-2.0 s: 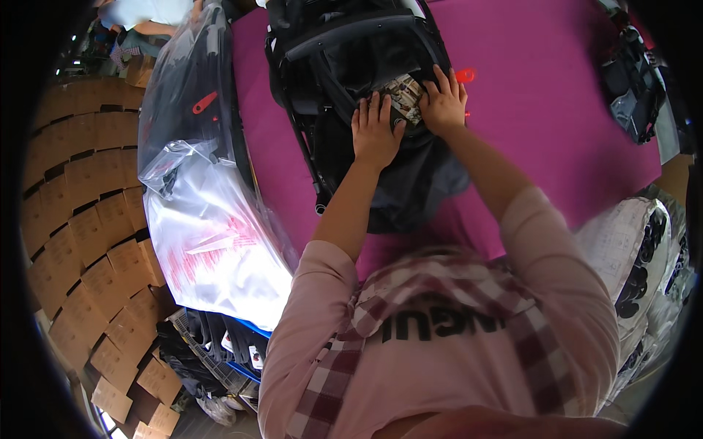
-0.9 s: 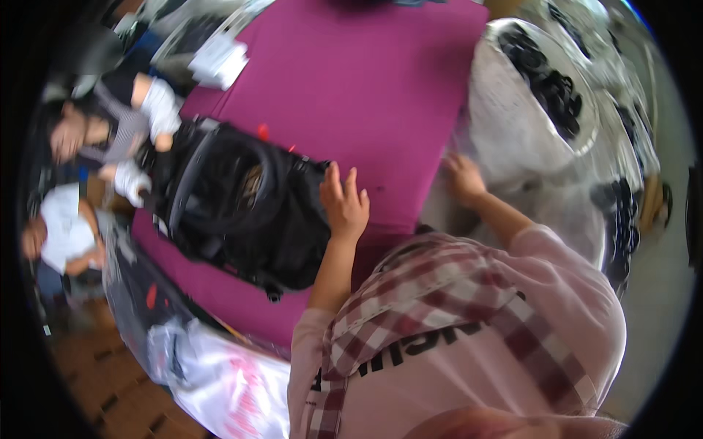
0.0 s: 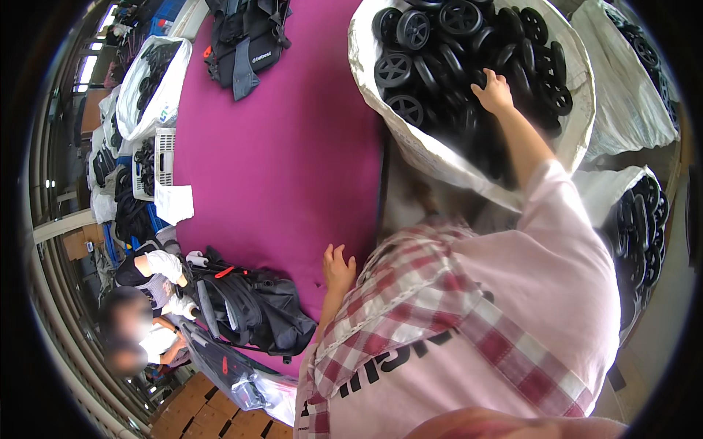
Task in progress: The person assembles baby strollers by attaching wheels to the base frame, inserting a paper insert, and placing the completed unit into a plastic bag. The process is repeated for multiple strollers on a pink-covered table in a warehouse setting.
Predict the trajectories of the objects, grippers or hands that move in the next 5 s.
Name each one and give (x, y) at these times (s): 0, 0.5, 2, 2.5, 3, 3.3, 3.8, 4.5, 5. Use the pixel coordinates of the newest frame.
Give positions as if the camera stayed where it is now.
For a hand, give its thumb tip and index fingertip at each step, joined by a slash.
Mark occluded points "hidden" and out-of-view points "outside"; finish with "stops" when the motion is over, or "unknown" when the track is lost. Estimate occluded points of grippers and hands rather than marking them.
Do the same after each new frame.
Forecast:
black folded stroller: (247, 307) (247, 307) (247, 307) (247, 307) (247, 307) (247, 307) (247, 307) (258, 297) (265, 297)
black double wheel assembly: hidden hidden (277, 335) (225, 359) (227, 317) (225, 307) (220, 306) (218, 319) (218, 319)
black double wheel assembly: hidden hidden (278, 345) (193, 302) (210, 297) (210, 289) (210, 282) (211, 297) (211, 297)
left hand: (352, 258)/(341, 244) (359, 264)/(347, 253) (309, 332)/(304, 323) (225, 374)/(225, 359) (236, 314)/(224, 319) (241, 297)/(221, 296) (236, 296)/(217, 293) (283, 334)/(273, 337) (295, 341)/(301, 338)
right hand: (471, 84)/(484, 70) (459, 75)/(475, 66) (272, 324)/(272, 319) (200, 291)/(195, 280) (225, 283)/(205, 279) (231, 279)/(218, 282) (230, 276)/(221, 276) (301, 274)/(306, 263) (293, 286)/(302, 272)

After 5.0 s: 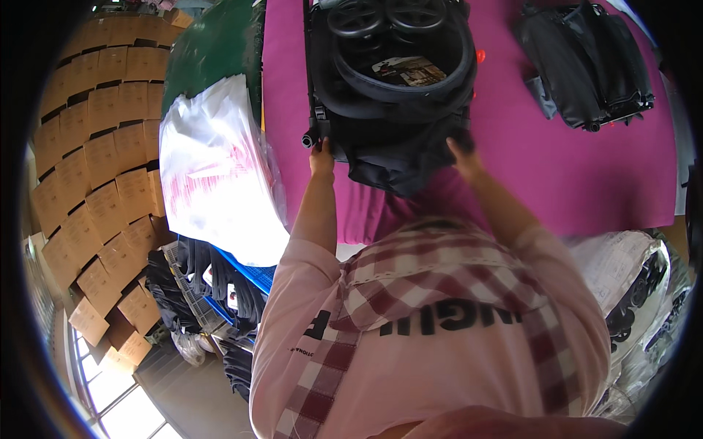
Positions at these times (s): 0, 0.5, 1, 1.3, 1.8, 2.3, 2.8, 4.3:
black folded stroller: (390, 82) (404, 84) (389, 64) (394, 60) (391, 44) stops
clear plastic bag: hidden hidden hidden hidden hidden (231, 186) (256, 194) (284, 212)
left hand: (325, 138)/(324, 140) (338, 128)/(347, 132) (331, 137)/(326, 118) (335, 129)/(331, 117) (343, 108)/(334, 92) (279, 191)/(271, 186) (292, 184)/(287, 175) (304, 194)/(296, 186)
right hand: (448, 139)/(454, 140) (483, 135)/(478, 142) (474, 154)/(482, 120) (473, 132)/(469, 111) (488, 110)/(496, 95) (408, 188)/(415, 189) (290, 148)/(285, 161) (303, 163)/(310, 175)

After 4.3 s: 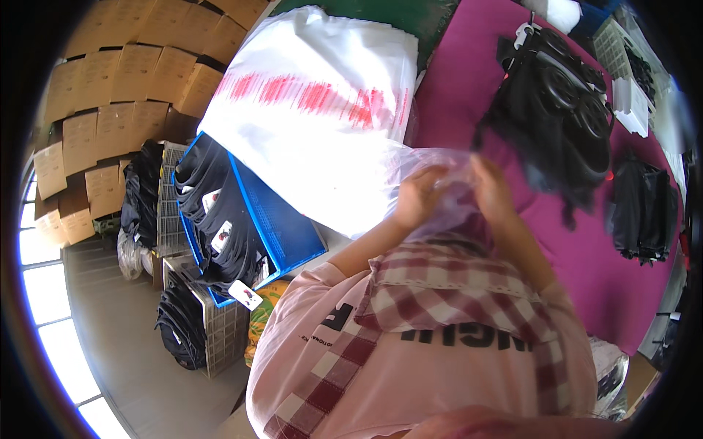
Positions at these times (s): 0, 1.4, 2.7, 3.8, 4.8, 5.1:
clear plastic bag: (412, 187) (354, 279) (306, 281) (419, 174) (526, 151) (501, 150)
left hand: (444, 184)/(443, 172) (313, 300)/(313, 296) (288, 334)/(275, 311) (369, 96)/(361, 57) (531, 27)/(513, 26) (514, 5)/(491, 3)
right hand: (473, 158)/(471, 172) (361, 181)/(355, 173) (313, 229)/(291, 203) (466, 234)/(470, 226) (595, 151)/(587, 152) (563, 169)/(550, 166)

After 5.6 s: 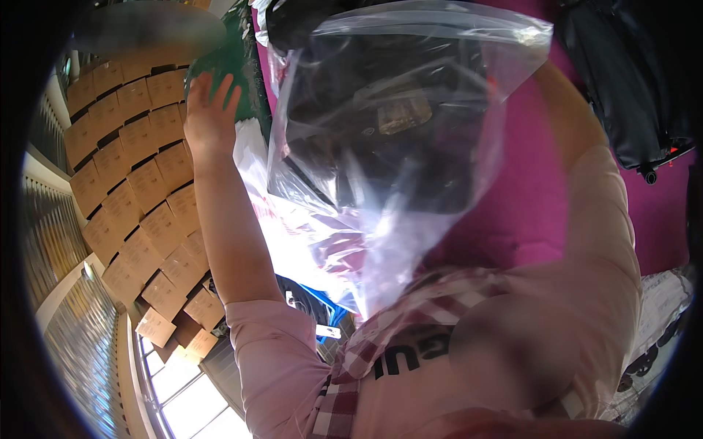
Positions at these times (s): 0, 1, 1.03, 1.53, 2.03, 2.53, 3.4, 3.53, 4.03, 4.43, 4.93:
black folded stroller: (626, 88) (626, 88) (626, 88) (626, 88) (626, 88) (626, 88) (652, 82) (653, 88) (599, 228) (569, 257) (587, 244)
clear plastic bag: (384, 148) (374, 83) stops
left hand: (193, 84)/(206, 77) (266, 219)/(241, 202) (268, 225)/(243, 208) (276, 238)/(253, 225) (315, 209)/(298, 203) (292, 197)/(280, 192) (342, 242)/(326, 236) (345, 231)/(328, 222) (376, 196)/(372, 183) (454, 174)/(444, 147) (462, 169)/(469, 152)
right hand: (479, 50)/(479, 41) (640, 135)/(650, 143) (638, 130)/(646, 135) (607, 144)/(609, 148) (576, 219)/(572, 223) (539, 223)/(538, 218) (630, 125)/(637, 121) (624, 129)/(632, 123) (563, 236)/(583, 222) (544, 278)/(558, 264) (569, 266)/(569, 259)

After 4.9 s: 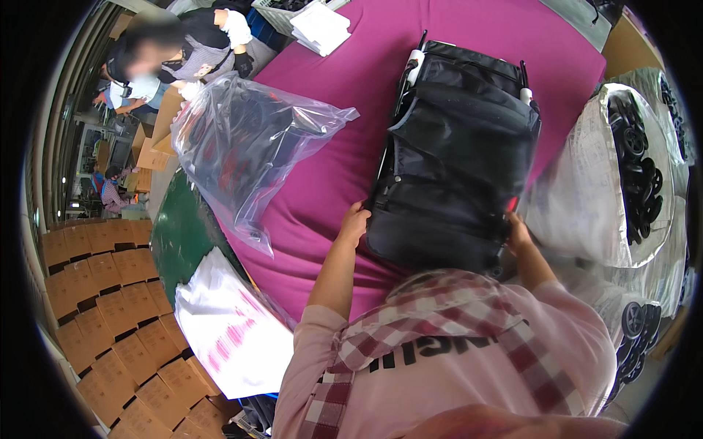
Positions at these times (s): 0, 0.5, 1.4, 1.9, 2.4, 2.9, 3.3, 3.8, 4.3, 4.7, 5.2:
black folded stroller: (456, 159) (435, 198) (409, 193) (410, 187) (407, 176) (413, 163) (409, 167) (403, 169) (408, 166) (407, 164) (402, 172)
left hand: (370, 213)/(370, 202) (368, 240)/(368, 221) (363, 266)/(355, 251) (363, 261)/(359, 249) (367, 252)/(359, 242) (370, 247)/(364, 236) (368, 245)/(363, 240) (364, 247)/(359, 245) (367, 243)/(362, 240) (366, 244)/(360, 240) (356, 257)/(350, 247)
right hand: (506, 213)/(506, 212) (520, 221)/(518, 223) (487, 196)/(492, 191) (484, 178)/(480, 169) (486, 162)/(484, 161) (491, 159)/(492, 155) (488, 159)/(486, 157) (479, 157)/(478, 154) (485, 159)/(484, 159) (484, 157)/(483, 158) (481, 150)/(480, 155)

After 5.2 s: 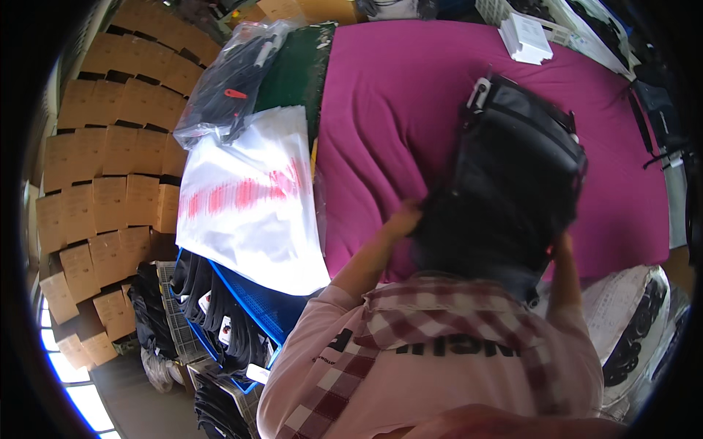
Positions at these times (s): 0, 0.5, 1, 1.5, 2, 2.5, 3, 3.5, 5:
black folded stroller: (503, 187) (425, 159) (422, 174) (423, 167) stops
black stroller canopy with tag: hidden (245, 357) (245, 357) (245, 357) (245, 357) (245, 357) (245, 354) (239, 355) (395, 276)
left hand: (418, 216)/(417, 205) (351, 220)/(347, 211) (356, 231)/(346, 219) (344, 285)/(341, 280) (358, 350)/(356, 350) (288, 331)/(280, 332) (247, 337)/(262, 340) (247, 336)/(252, 335) (357, 255)/(360, 259)
right hand: (559, 224)/(555, 227) (484, 155)/(489, 154) (507, 210)/(511, 199) (426, 259)/(422, 255) (401, 286)/(397, 281) (370, 305)/(366, 301) (350, 311)/(356, 303) (348, 321)/(352, 315) (521, 273)/(490, 245)

